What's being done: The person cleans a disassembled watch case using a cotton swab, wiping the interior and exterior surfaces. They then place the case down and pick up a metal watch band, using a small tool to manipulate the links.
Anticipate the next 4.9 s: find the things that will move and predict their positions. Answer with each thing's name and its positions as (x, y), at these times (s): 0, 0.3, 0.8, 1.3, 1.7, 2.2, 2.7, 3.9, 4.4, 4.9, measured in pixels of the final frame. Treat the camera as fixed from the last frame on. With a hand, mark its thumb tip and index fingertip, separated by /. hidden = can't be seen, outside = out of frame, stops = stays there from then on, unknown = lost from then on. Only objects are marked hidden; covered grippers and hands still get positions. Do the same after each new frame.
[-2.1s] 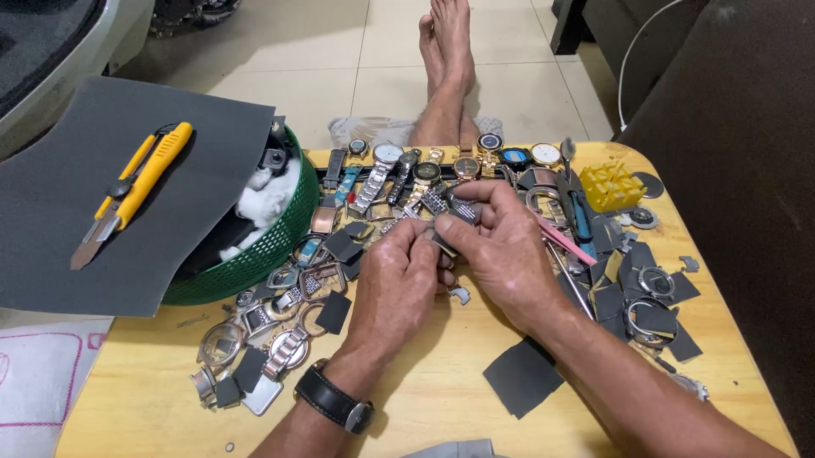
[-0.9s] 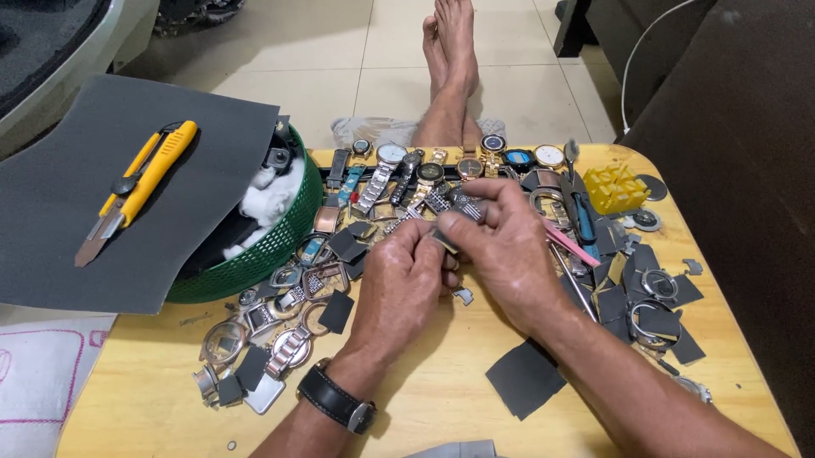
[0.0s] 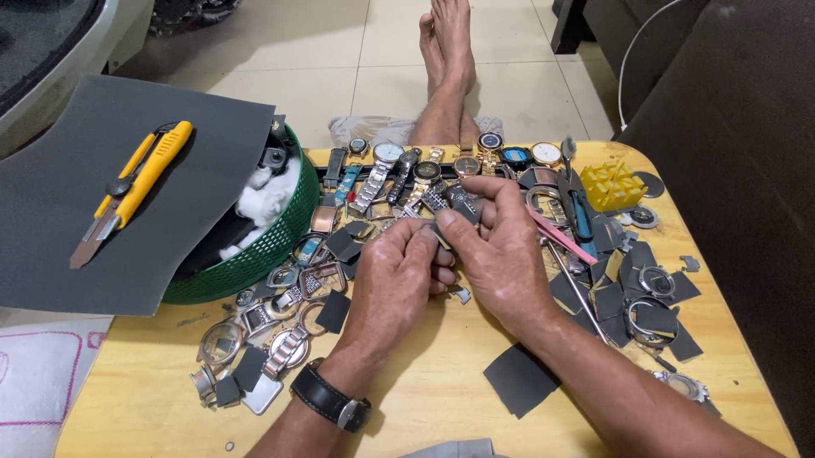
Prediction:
small dark sandpaper piece: (442, 237) (442, 234) (442, 236) (450, 235) (445, 242) (452, 235) (462, 225) (448, 244) (446, 242) (451, 234)
right hand: (447, 213)/(464, 183) (449, 210)/(466, 183) (443, 211)/(464, 185) (452, 209)/(454, 187) (442, 214)/(458, 190) (452, 207)/(467, 185) (468, 195)/(475, 186) (450, 214)/(453, 191) (448, 216)/(459, 188) (457, 207)/(465, 186)

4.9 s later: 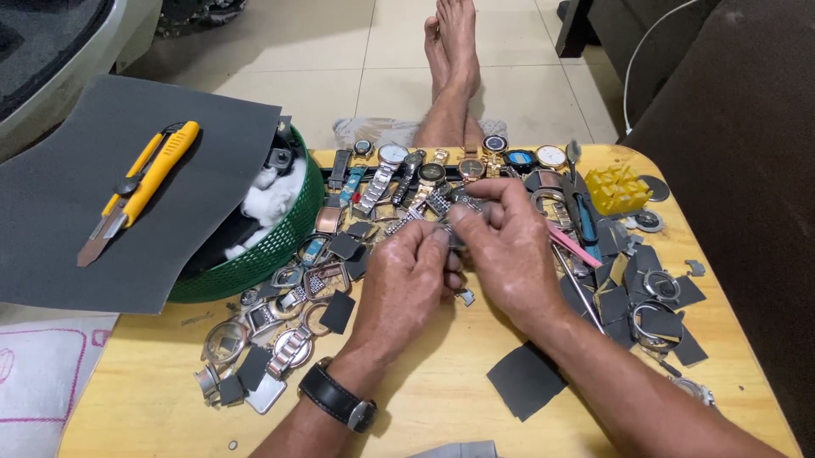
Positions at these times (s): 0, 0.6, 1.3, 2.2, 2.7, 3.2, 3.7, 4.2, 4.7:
silver metal link watch band: (411, 218) (412, 216) (408, 224) (412, 220) (411, 219) (429, 232) (416, 227) (429, 228) (420, 221)
small dark sandpaper piece: (456, 235) (447, 241) (469, 224) (458, 234) (462, 231) (458, 242) (459, 223) (458, 236) (456, 247)
left hand: (443, 238)/(462, 249) (438, 237)/(461, 245) (447, 240)/(466, 255) (437, 238)/(459, 246) (436, 237)/(455, 247) (448, 232)/(450, 246) (429, 237)/(439, 242) stops
right hand: (462, 208)/(471, 188) (451, 220)/(465, 190) (480, 201)/(487, 189) (459, 210)/(464, 189) (465, 206)/(477, 191) (459, 212)/(462, 201) (446, 222)/(456, 200) (458, 216)/(453, 201) (453, 230)/(458, 208)

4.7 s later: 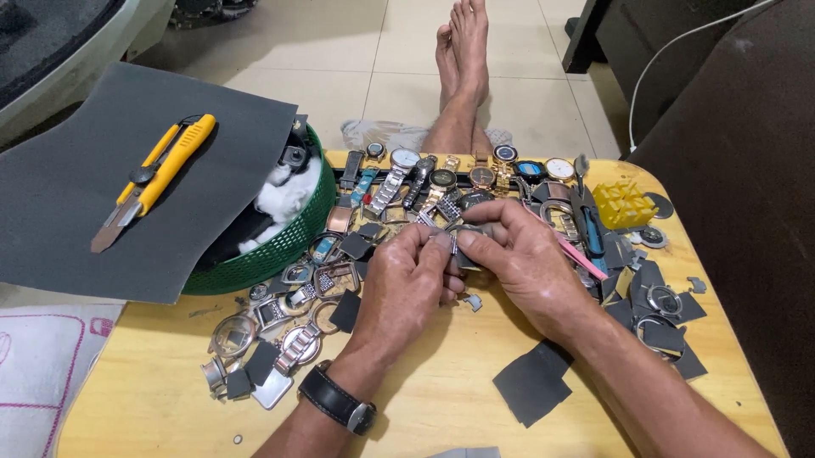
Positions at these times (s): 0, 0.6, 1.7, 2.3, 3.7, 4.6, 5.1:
silver metal link watch band: (433, 226) (435, 228) (435, 229) (440, 232) (469, 285) stops
small dark sandpaper piece: (466, 254) (465, 264) (465, 264) (490, 333) stops
pink tweezers: (581, 260) (581, 260) (581, 260) (581, 260) (328, 200) (479, 237) (515, 224)
white cotton wad: hidden hidden hidden hidden (283, 199) (405, 200) (477, 198)
left hand: (438, 241)/(452, 250) (441, 239)/(455, 250) (440, 241)/(456, 256) (434, 235)/(451, 254) (336, 206)/(378, 252) (390, 198)/(401, 194) (466, 194)/(476, 202)
right hand: (465, 237)/(469, 216) (464, 245)/(474, 222) (464, 246)/(479, 220) (483, 254)/(478, 250) (339, 209)/(326, 196) (473, 244)/(466, 216) (505, 235)/(498, 218)

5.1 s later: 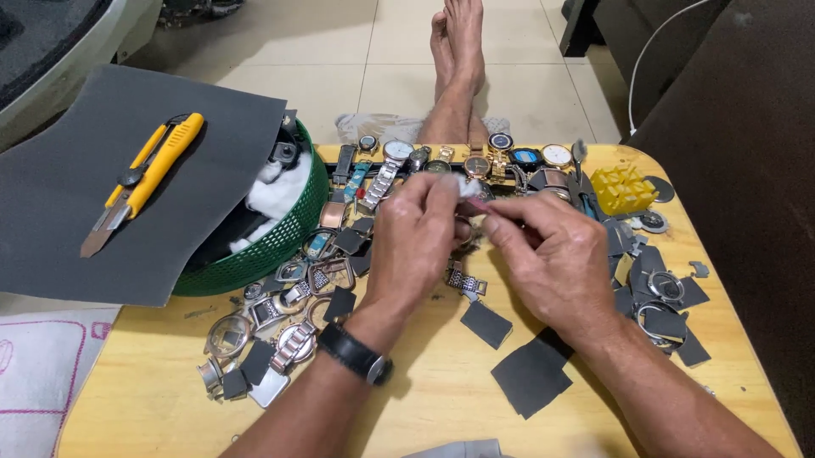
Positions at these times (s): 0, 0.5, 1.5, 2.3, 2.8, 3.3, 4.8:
pink tweezers: (494, 212) (535, 189) (535, 196) (493, 216) stops
white cotton wad: (465, 188) (506, 163) (498, 151) (436, 190) stops
rose gold watch with dark dial: (476, 165) (478, 176) (481, 197) (445, 206) (433, 209) (432, 212) (438, 206)
left hand: (453, 185)/(464, 193) (484, 183)/(462, 161) (474, 191)/(474, 200) (464, 189)/(456, 199) (433, 180)/(442, 199) (423, 182)/(452, 196) (427, 185)/(437, 182)
right hand: (495, 225)/(487, 208) (533, 200)/(533, 188) (525, 200)/(528, 183) (492, 224)/(480, 204) (484, 227)/(479, 197) (486, 230)/(480, 200) (492, 221)/(489, 201)

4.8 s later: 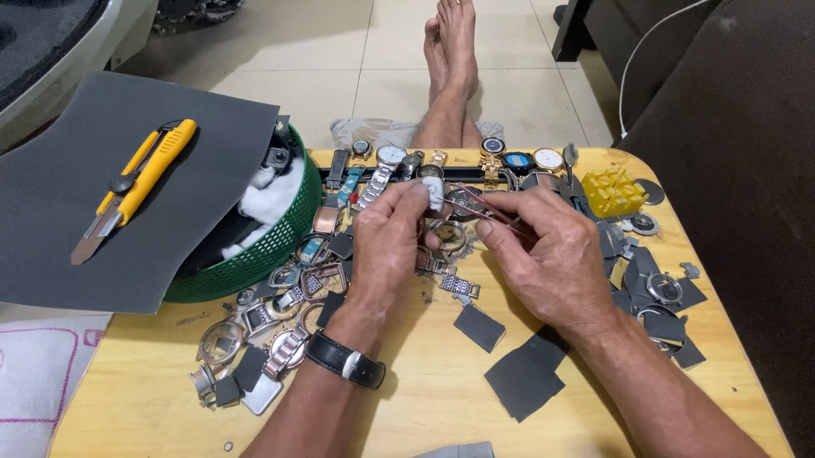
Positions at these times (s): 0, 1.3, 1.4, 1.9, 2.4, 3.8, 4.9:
pink tweezers: (486, 214) (474, 214) (478, 207) (469, 219) (463, 227) (473, 224) (475, 225)
white cotton wad: (433, 192) (442, 189) (447, 182) (440, 195) (431, 207) (445, 204) (447, 202)
left hand: (421, 187)/(431, 185) (421, 183)/(427, 173) (431, 215)/(418, 178) (424, 195)/(420, 183) (424, 226)/(420, 207) (415, 218)/(429, 209) (411, 215)/(425, 208)
right hand: (486, 223)/(483, 203) (480, 229)/(477, 217) (480, 223)/(482, 212) (472, 233)/(472, 220) (470, 244)/(466, 228) (486, 244)/(479, 231) (485, 246)/(480, 231)

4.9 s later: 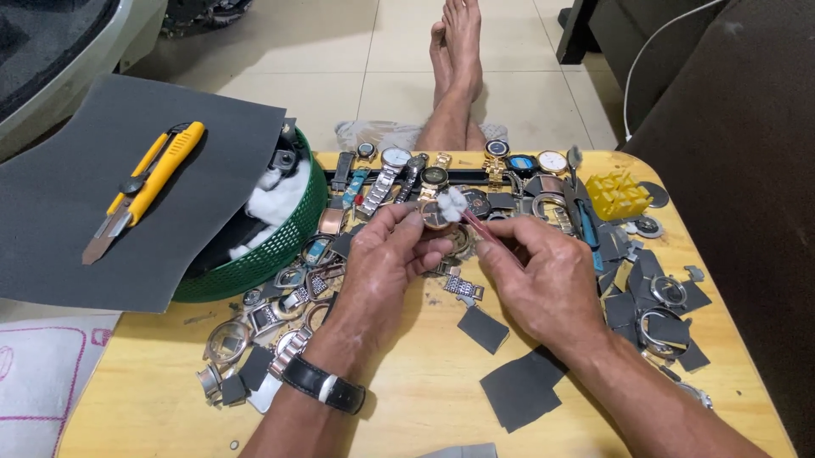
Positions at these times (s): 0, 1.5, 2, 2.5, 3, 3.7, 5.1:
pink tweezers: (479, 226) (471, 246) (462, 241) (477, 246) (456, 249) (455, 252) (479, 244)
white cotton wad: (451, 204) (429, 216) (428, 222) (421, 225) (421, 222) (422, 222) (430, 210)
right hand: (489, 247)/(484, 233) (473, 251)/(466, 229) (475, 252)/(463, 241) (480, 252)/(472, 235) (471, 255)/(463, 243) (473, 259)/(462, 243) (480, 257)/(475, 233)

